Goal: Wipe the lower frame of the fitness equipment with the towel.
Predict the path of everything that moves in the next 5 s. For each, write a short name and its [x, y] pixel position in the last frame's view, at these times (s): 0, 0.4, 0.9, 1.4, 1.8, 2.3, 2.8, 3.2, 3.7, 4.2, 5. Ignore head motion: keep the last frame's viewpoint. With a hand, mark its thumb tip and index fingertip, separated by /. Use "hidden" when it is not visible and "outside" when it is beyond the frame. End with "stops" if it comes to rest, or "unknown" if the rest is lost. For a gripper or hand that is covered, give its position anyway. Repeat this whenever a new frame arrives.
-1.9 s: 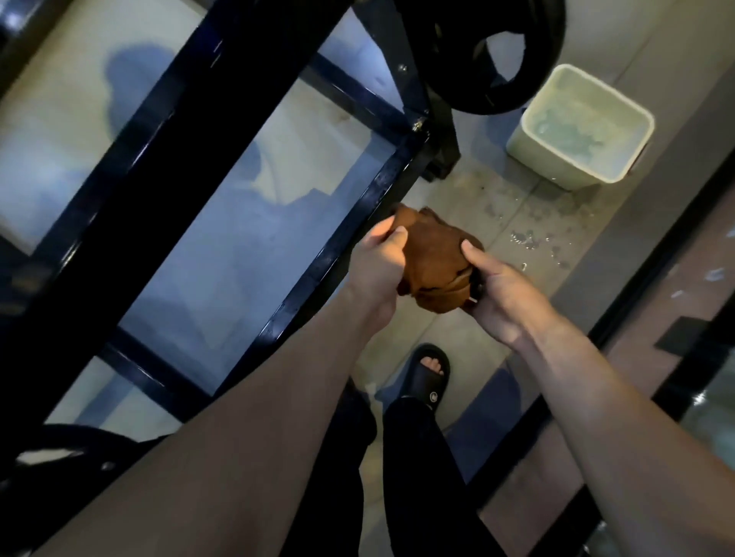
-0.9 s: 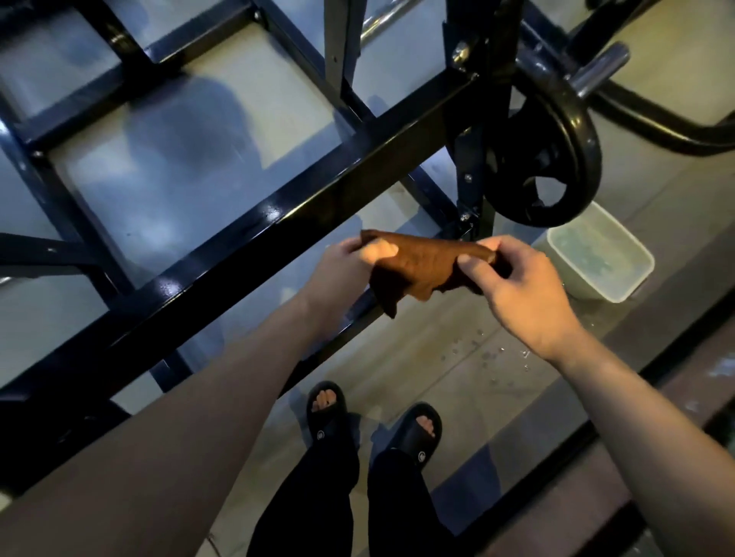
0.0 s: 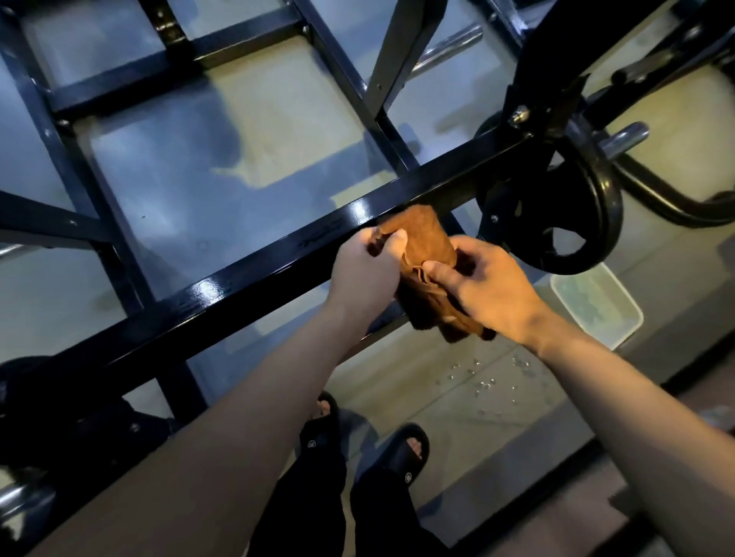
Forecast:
brown towel: [430, 262] [475, 116] [459, 164] [449, 167] [284, 251] [66, 360] [207, 299] [333, 227] hidden hidden hidden
left hand: [396, 230]/[402, 238] [397, 223]/[373, 177] [387, 227]/[361, 202] [373, 216]/[345, 194] [161, 360]/[147, 365] [66, 510]/[84, 486] [120, 450]/[139, 430] [244, 385]/[264, 363] unknown
right hand: [425, 263]/[424, 258] [466, 167]/[491, 118] [467, 205]/[447, 126] [457, 206]/[449, 133] [310, 292]/[277, 228] [78, 390]/[11, 344] [248, 307]/[190, 256] [303, 179]/[286, 206] unknown

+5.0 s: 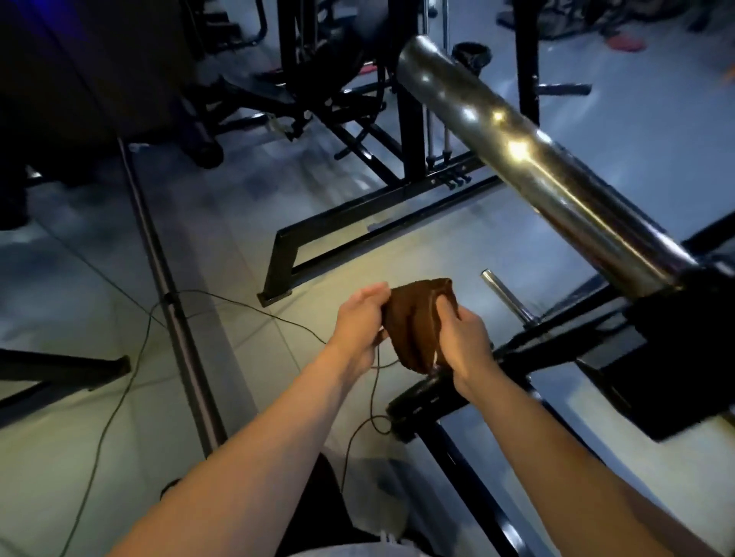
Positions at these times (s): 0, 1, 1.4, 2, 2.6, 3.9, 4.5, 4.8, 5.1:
brown towel: [416, 322] [342, 154] [381, 110] [479, 99] [586, 120] outside outside outside outside
left hand: [390, 290]/[397, 288] [332, 126]/[330, 144] [375, 98]/[382, 98] [471, 87]/[480, 92] [575, 111]/[590, 113] outside outside outside outside
right hand: [440, 295]/[422, 310] [357, 135]/[348, 138] [405, 75]/[398, 97] [503, 87]/[503, 91] [587, 122]/[609, 118] outside outside outside outside

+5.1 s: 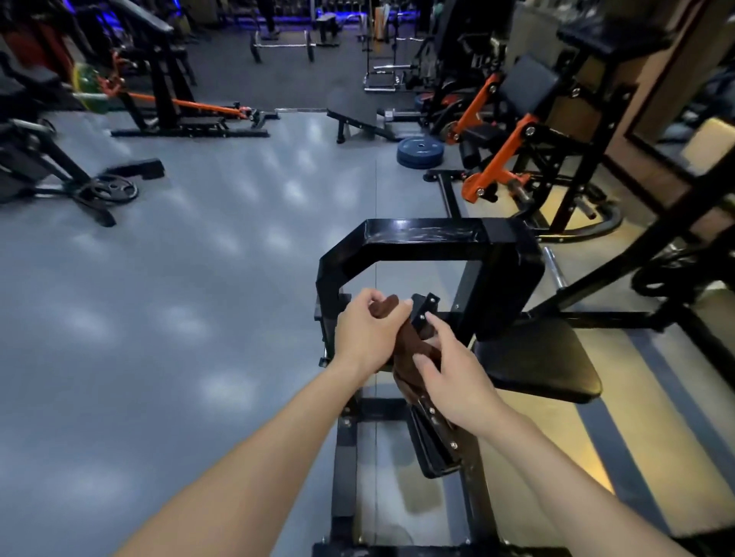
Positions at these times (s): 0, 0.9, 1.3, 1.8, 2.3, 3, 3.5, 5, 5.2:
brown towel: [409, 350] [463, 237] [423, 218] [462, 216] [471, 219] [438, 216] [443, 216] [359, 226] [438, 217]
left hand: [408, 297]/[390, 314] [385, 242]/[368, 200] [371, 265]/[372, 231] [371, 265]/[371, 227] [371, 263]/[369, 231] [343, 279]/[344, 252] stops
right hand: [419, 351]/[424, 311] [473, 225]/[488, 211] [416, 226]/[433, 214] [461, 223]/[473, 211] [471, 224]/[484, 212] [435, 221]/[451, 213] [445, 222]/[454, 211] [363, 240]/[362, 226] [439, 221]/[447, 211]

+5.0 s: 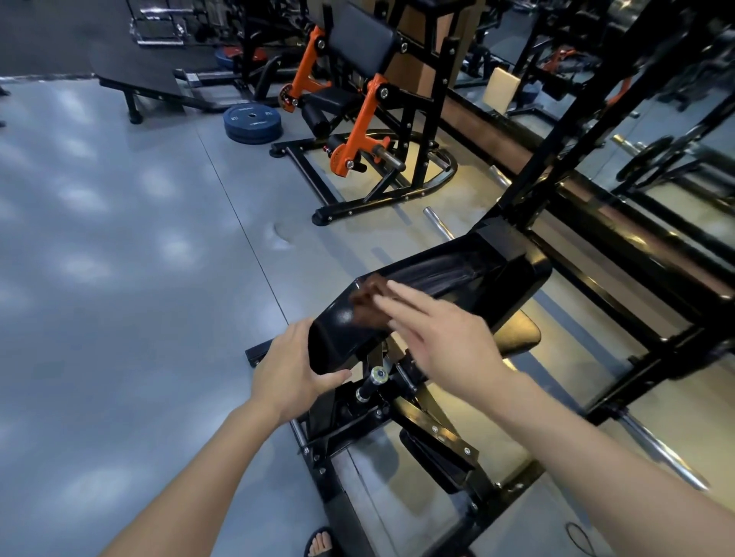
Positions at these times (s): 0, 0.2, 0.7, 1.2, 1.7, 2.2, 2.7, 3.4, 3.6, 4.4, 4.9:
brown towel: [371, 301] [457, 251] [434, 259] [346, 298] [374, 290] [331, 329] [434, 319] [517, 269] [493, 236] [435, 238] [461, 241]
left hand: [350, 370]/[323, 326] [351, 369]/[323, 326] [351, 367]/[323, 325] [339, 385]/[314, 335] [336, 383]/[310, 334] [342, 388]/[315, 341] [376, 319]/[403, 263] [411, 332]/[356, 261] [390, 332]/[368, 286] [392, 329]/[366, 292] [394, 330]/[365, 285]
right hand: [392, 323]/[375, 299] [466, 259]/[461, 239] [450, 268]/[440, 247] [362, 335]/[356, 304] [385, 309]/[384, 280] [349, 344]/[343, 316] [428, 291]/[410, 303] [534, 231]/[540, 234] [488, 236]/[488, 243] [447, 234]/[441, 244] [474, 238]/[473, 237]

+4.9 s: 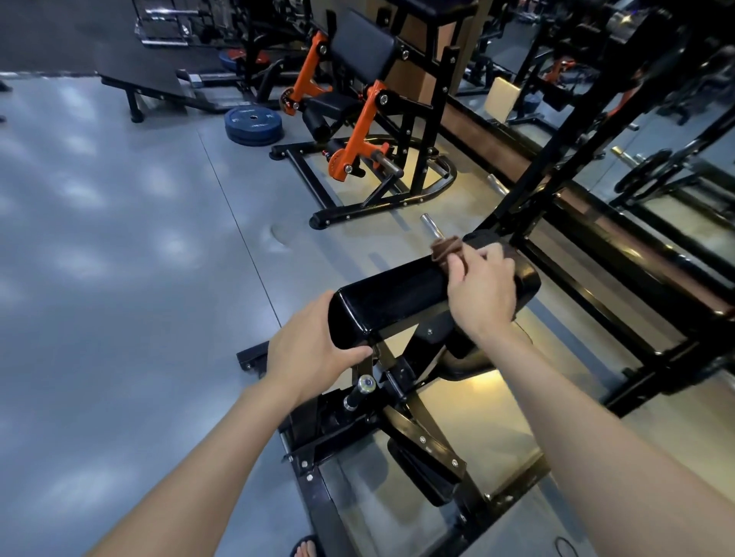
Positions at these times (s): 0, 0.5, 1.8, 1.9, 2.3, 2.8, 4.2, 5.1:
brown towel: [448, 254] [322, 317] [285, 373] [288, 380] [301, 336] [392, 274] [277, 346] [282, 342]
left hand: [375, 344]/[348, 297] [320, 397]/[295, 356] [310, 399]/[290, 355] [311, 397]/[289, 354] [316, 397]/[290, 356] [317, 400]/[289, 353] [241, 397]/[254, 362] [249, 351]/[278, 355]
right hand: [460, 252]/[460, 250] [337, 329]/[340, 303] [305, 391]/[292, 361] [314, 397]/[296, 368] [311, 352]/[311, 326] [403, 286]/[402, 271] [289, 407]/[264, 354] [297, 386]/[274, 342]

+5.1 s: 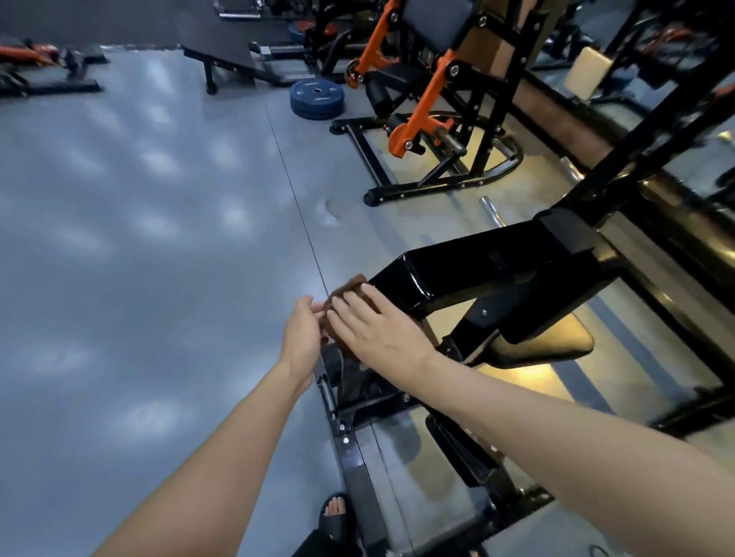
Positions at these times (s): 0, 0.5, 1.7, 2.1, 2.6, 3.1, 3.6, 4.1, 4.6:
brown towel: [343, 299] [519, 240] [598, 377] [610, 433] [572, 479] [490, 495] [474, 499] [458, 474] [462, 455]
left hand: [313, 303]/[339, 311] [385, 248]/[387, 279] [572, 351]/[576, 389] [582, 416]/[595, 426] [475, 454]/[488, 458] [501, 490]/[493, 488] [472, 484]/[470, 476] [453, 459]/[457, 455] [467, 446]/[467, 456]
right hand: [354, 342]/[337, 298] [499, 290]/[516, 221] [611, 349]/[581, 346] [638, 427]/[598, 406] [592, 468]/[566, 441] [515, 500]/[503, 483] [489, 482]/[482, 468] [466, 459]/[464, 450] [460, 466]/[465, 448]

